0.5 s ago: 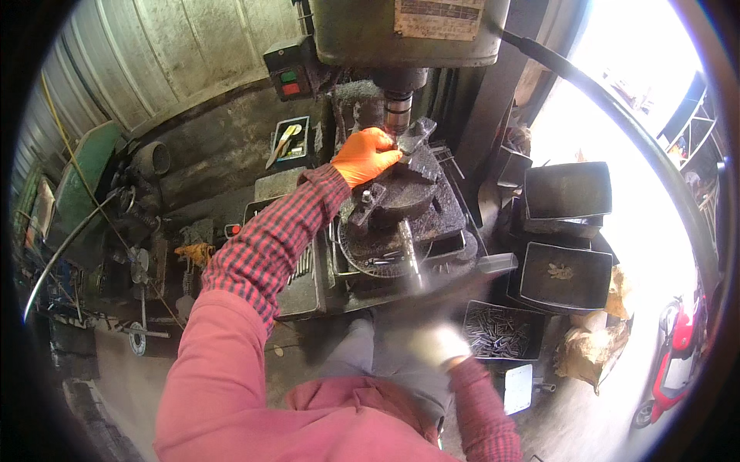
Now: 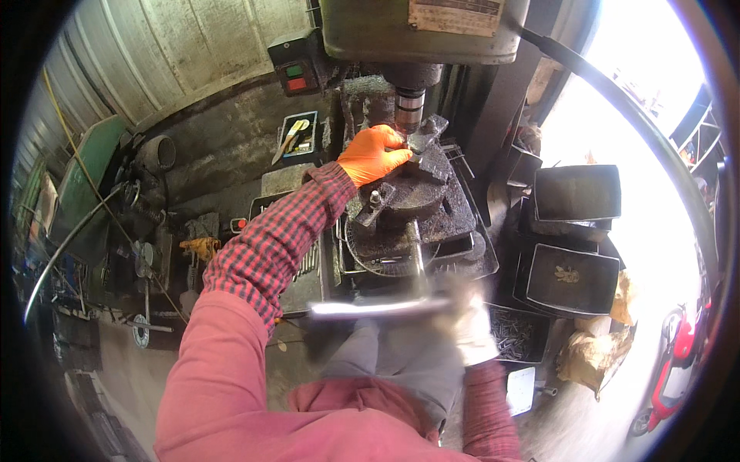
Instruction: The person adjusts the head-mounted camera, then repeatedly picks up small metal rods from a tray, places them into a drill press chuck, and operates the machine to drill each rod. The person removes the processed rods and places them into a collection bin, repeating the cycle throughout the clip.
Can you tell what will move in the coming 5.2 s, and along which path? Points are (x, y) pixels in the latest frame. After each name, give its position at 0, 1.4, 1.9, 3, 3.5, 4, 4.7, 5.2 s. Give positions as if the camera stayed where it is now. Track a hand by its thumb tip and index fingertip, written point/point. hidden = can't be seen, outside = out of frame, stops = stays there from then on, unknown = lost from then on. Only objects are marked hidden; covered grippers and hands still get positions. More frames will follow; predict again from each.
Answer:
small wooden-handled brush: (287, 140) (307, 138) (347, 142) (285, 135) (283, 141) stops
long drill press feed lever: (651, 141) (651, 141) (651, 141) (651, 141) (676, 180) (653, 209) (624, 202) (622, 211)
small metal rod: (408, 148) (405, 165) stops
left hand: (409, 157)/(402, 147) (282, 160)/(287, 153) (320, 157)/(323, 148) (279, 141)/(273, 147) (282, 247)/(281, 234) (300, 334)/(301, 329) (279, 370)/(281, 381) (281, 352)/(285, 363)
right hand: (428, 309)/(444, 271) (484, 259)/(504, 273) stops

